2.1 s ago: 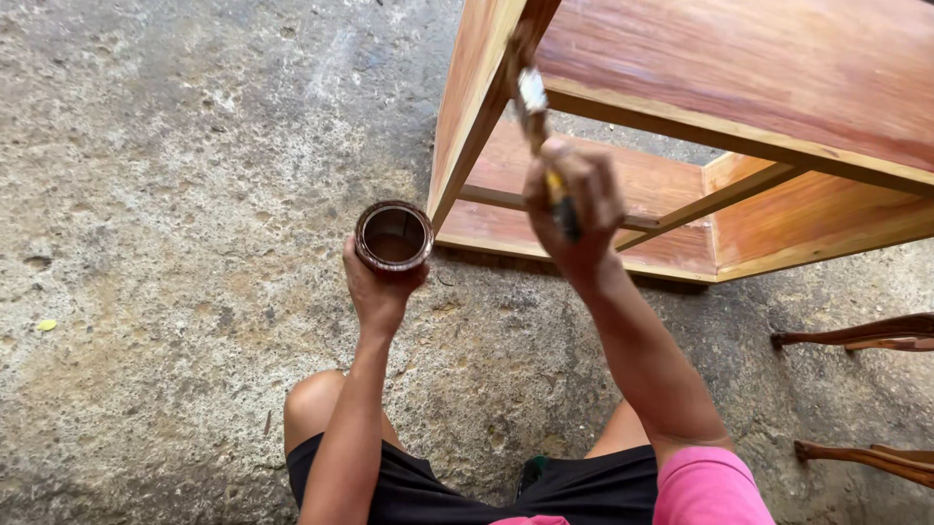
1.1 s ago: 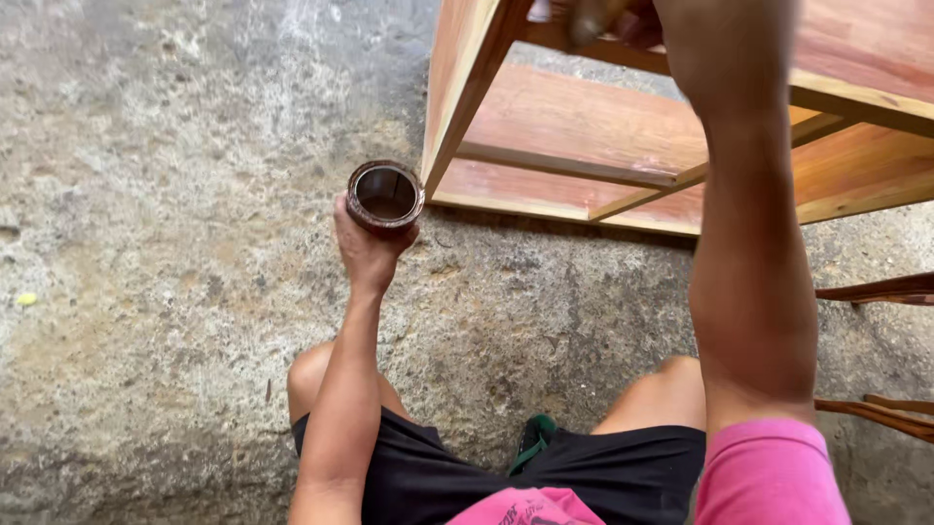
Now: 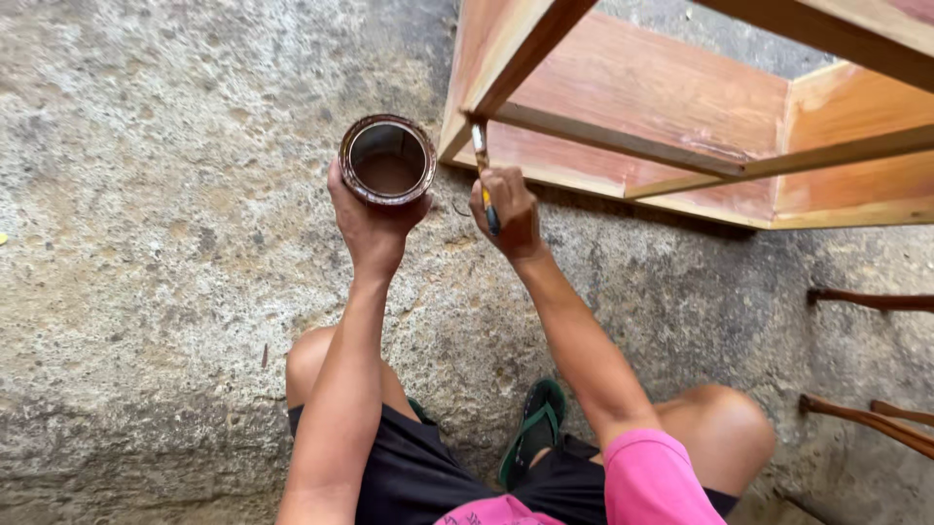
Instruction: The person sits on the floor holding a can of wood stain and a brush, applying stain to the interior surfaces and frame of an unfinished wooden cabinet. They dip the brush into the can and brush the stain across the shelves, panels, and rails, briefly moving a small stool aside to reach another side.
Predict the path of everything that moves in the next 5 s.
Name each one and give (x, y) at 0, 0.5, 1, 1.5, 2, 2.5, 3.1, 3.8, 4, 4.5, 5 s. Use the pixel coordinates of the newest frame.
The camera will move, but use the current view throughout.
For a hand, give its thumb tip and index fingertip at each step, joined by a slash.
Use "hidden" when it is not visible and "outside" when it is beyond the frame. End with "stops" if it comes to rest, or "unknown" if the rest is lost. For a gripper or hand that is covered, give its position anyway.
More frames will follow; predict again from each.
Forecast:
can of wood stain: (388, 162) (372, 170) (382, 170) (400, 177) (398, 182) (399, 183) (393, 185) (388, 184) (383, 181) (380, 171) (371, 168)
yellow-handled paintbrush: (483, 169) (499, 160) (467, 179) hidden hidden hidden (462, 183) (457, 192) (473, 181) (528, 175) (502, 149)
left hand: (439, 186)/(334, 130) (428, 188)/(328, 152) (436, 198)/(333, 163) (450, 213)/(340, 177) (450, 221)/(343, 179) (454, 218)/(345, 178) (453, 219)/(347, 184) (446, 217)/(346, 182) (440, 212)/(344, 178) (436, 200)/(348, 165) (431, 191)/(329, 158)
right hand: (476, 166)/(487, 164) (471, 156)/(480, 155) (452, 176)/(454, 173) (438, 189)/(427, 174) (428, 204)/(432, 184) (422, 207)/(417, 193) (433, 212)/(430, 184) (448, 192)/(441, 178) (466, 179)/(459, 173) (517, 177)/(525, 173) (474, 147)/(473, 148)

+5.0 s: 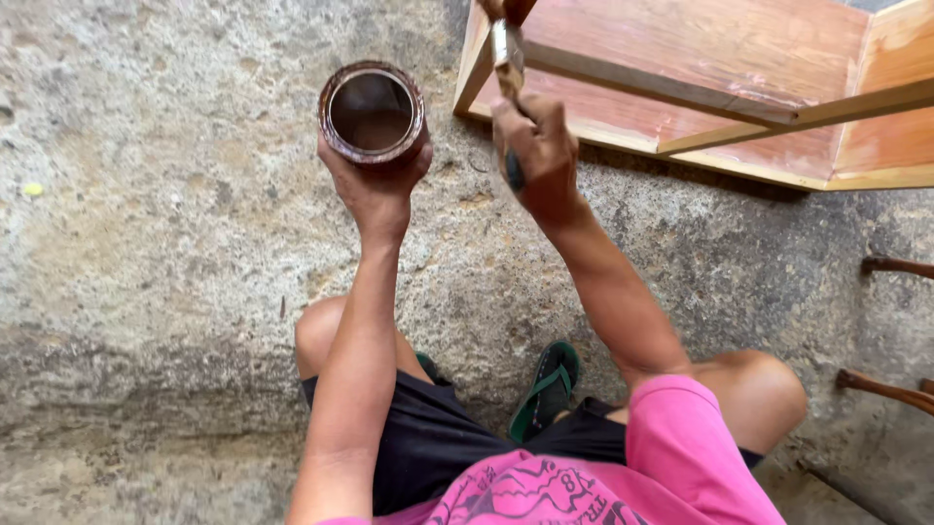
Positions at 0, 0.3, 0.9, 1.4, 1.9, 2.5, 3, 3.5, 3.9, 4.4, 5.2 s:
can of wood stain: (371, 114) (371, 111) (447, 122) (468, 139) (484, 136) (470, 131) (464, 134) (455, 135) (434, 137) (463, 170) (453, 245)
yellow-handled paintbrush: (509, 90) (592, 95) (684, 101) (723, 85) (784, 101) (792, 124) (732, 105) (672, 86) (589, 145) (714, 162) (617, 21)
left hand: (435, 140)/(327, 103) (434, 133)/(325, 90) (488, 161)/(400, 86) (500, 181)/(429, 99) (510, 181)/(449, 97) (500, 176)/(429, 92) (491, 184)/(425, 101) (481, 182)/(412, 105) (466, 181)/(396, 105) (489, 213)/(432, 135) (493, 273)/(413, 220)
right hand: (479, 89)/(477, 90) (583, 81)/(581, 81) (686, 88)/(693, 92) (729, 58)/(722, 81) (782, 72)/(777, 95) (828, 103)/(800, 116) unknown

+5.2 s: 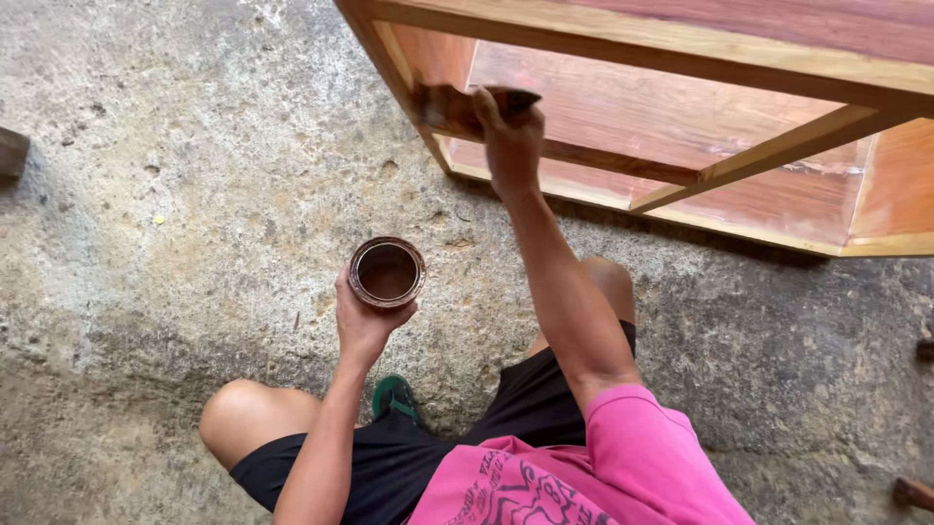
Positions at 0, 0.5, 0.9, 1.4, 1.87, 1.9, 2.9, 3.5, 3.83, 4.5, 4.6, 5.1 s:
can of wood stain: (387, 271) (389, 276) (385, 274) (420, 228) (446, 225) (447, 224) (493, 244) (490, 254) (491, 251) (495, 235) (495, 231) (491, 228)
yellow-handled paintbrush: (473, 104) (483, 116) (466, 128) (500, 162) (507, 132) (535, 140) (493, 235) (495, 273) (496, 274) (590, 283) (647, 255) (711, 174)
left hand: (421, 298)/(354, 249) (420, 310)/(350, 256) (413, 308)/(348, 256) (439, 261)/(393, 201) (458, 258)/(426, 186) (459, 259)/(427, 186) (497, 277)/(474, 203) (502, 292)/(475, 213) (500, 291)/(474, 212) (496, 268)/(475, 196) (496, 266)/(474, 192) (492, 261)/(470, 188)
right hand: (469, 65)/(466, 64) (489, 100)/(483, 93) (472, 106)/(465, 105) (501, 144)/(507, 147) (508, 110)/(512, 126) (538, 116)/(541, 133) (491, 245)/(488, 226) (509, 270)/(484, 258) (510, 271)/(484, 256) (607, 281)/(616, 278) (642, 262)/(655, 258) (762, 174)/(762, 159)

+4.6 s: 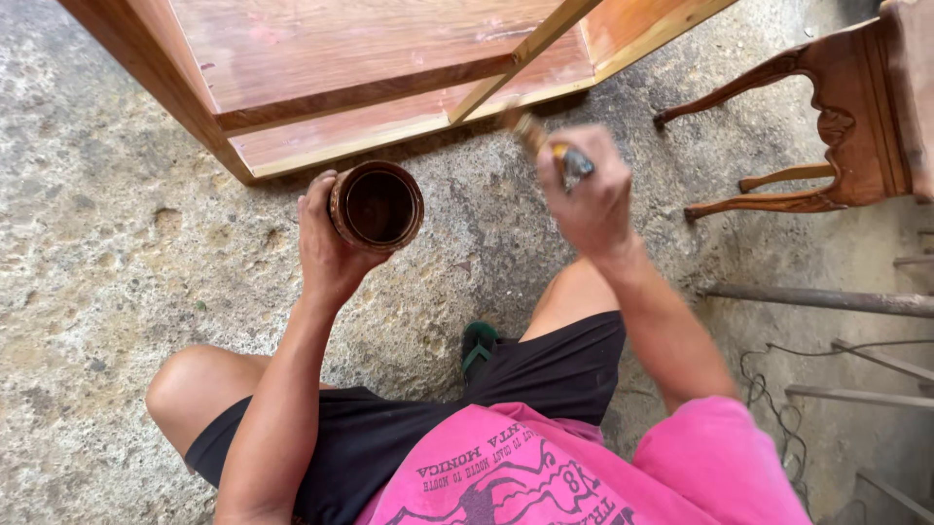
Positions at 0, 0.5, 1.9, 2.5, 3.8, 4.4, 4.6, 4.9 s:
can of wood stain: (376, 207) (370, 206) (359, 216) (352, 216) (345, 218) (346, 236) (340, 242) (345, 231)
yellow-handled paintbrush: (543, 143) (536, 49) (531, 39) (489, 68) (529, 55) (576, 13) (388, 27) (463, 45)
left hand: (394, 241)/(333, 178) (387, 239)/(325, 177) (377, 251)/(317, 191) (376, 252)/(309, 194) (373, 247)/(302, 191) (378, 263)/(298, 208) (372, 268)/(293, 214) (378, 258)/(299, 203)
right hand: (542, 151)/(551, 142) (573, 30)/(573, 15) (518, 31)/(521, 26) (476, 58)/(480, 44) (495, 56)/(503, 52) (588, 43)/(578, 18) (424, 28)/(406, 13) (502, 64)/(478, 52)

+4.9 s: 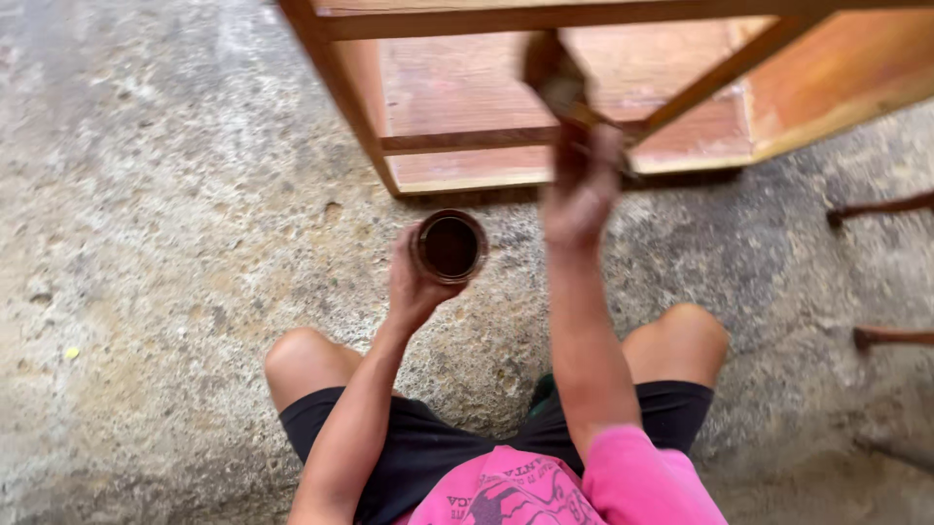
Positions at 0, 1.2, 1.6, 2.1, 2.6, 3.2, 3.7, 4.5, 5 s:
can of wood stain: (448, 246) (451, 235) (467, 245) (479, 260) (482, 256) (474, 248) (458, 244) (448, 265) (455, 260)
yellow-handled paintbrush: (572, 105) (531, 192) (486, 257) (501, 272) (506, 265) (565, 258) (646, 237) (771, 98) (717, 108)
left hand: (470, 278)/(418, 215) (472, 264)/(417, 201) (486, 279)/(433, 216) (495, 292)/(448, 226) (496, 289)/(448, 225) (490, 277)/(440, 217) (478, 278)/(430, 214) (478, 290)/(436, 244) (483, 289)/(427, 229)
right hand: (606, 125)/(585, 112) (528, 192)/(537, 177) (500, 277)/(487, 261) (516, 280)/(488, 273) (529, 292)/(509, 278) (566, 251)/(573, 242) (672, 232)/(665, 224) (744, 124)/(745, 115) (678, 124)/(680, 118)

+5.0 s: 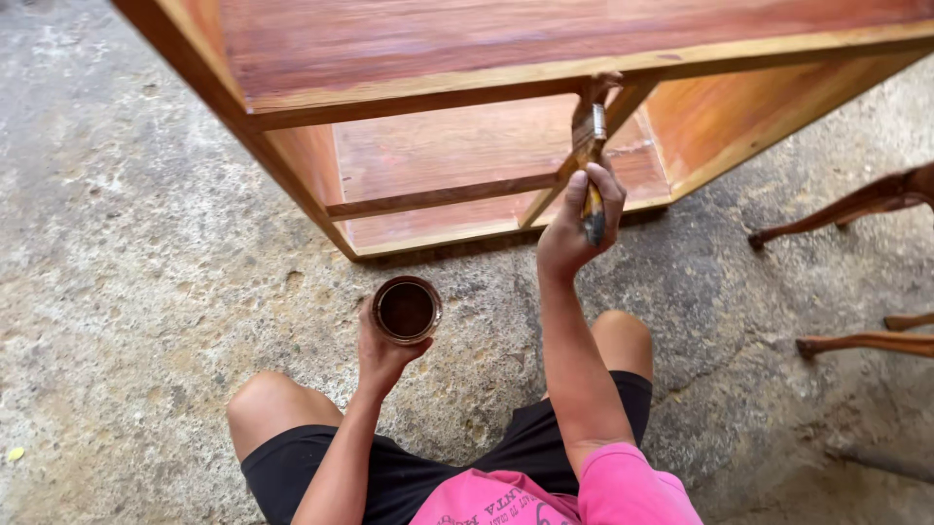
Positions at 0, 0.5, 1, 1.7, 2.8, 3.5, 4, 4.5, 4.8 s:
can of wood stain: (406, 311) (403, 308) (384, 307) (380, 325) (429, 243) (438, 195) (441, 193) (459, 192) (484, 200)
yellow-handled paintbrush: (593, 157) (503, 171) (368, 191) (304, 196) (761, 135) (638, 156) (647, 150) (687, 137) (672, 147)
left hand: (435, 335)/(377, 284) (435, 332)/(371, 278) (423, 331)/(353, 280) (422, 337)/(361, 285) (456, 285)/(429, 235) (461, 234)/(437, 187) (465, 233)/(442, 185) (480, 235)/(465, 189) (501, 244)/(495, 195)
right hand: (566, 172)/(567, 167) (472, 188)/(474, 180) (351, 210)/(357, 202) (309, 201)/(319, 202) (753, 153)/(749, 145) (624, 186)/(622, 181) (666, 169)/(660, 171) (718, 150)/(712, 147) (725, 151)/(714, 148)

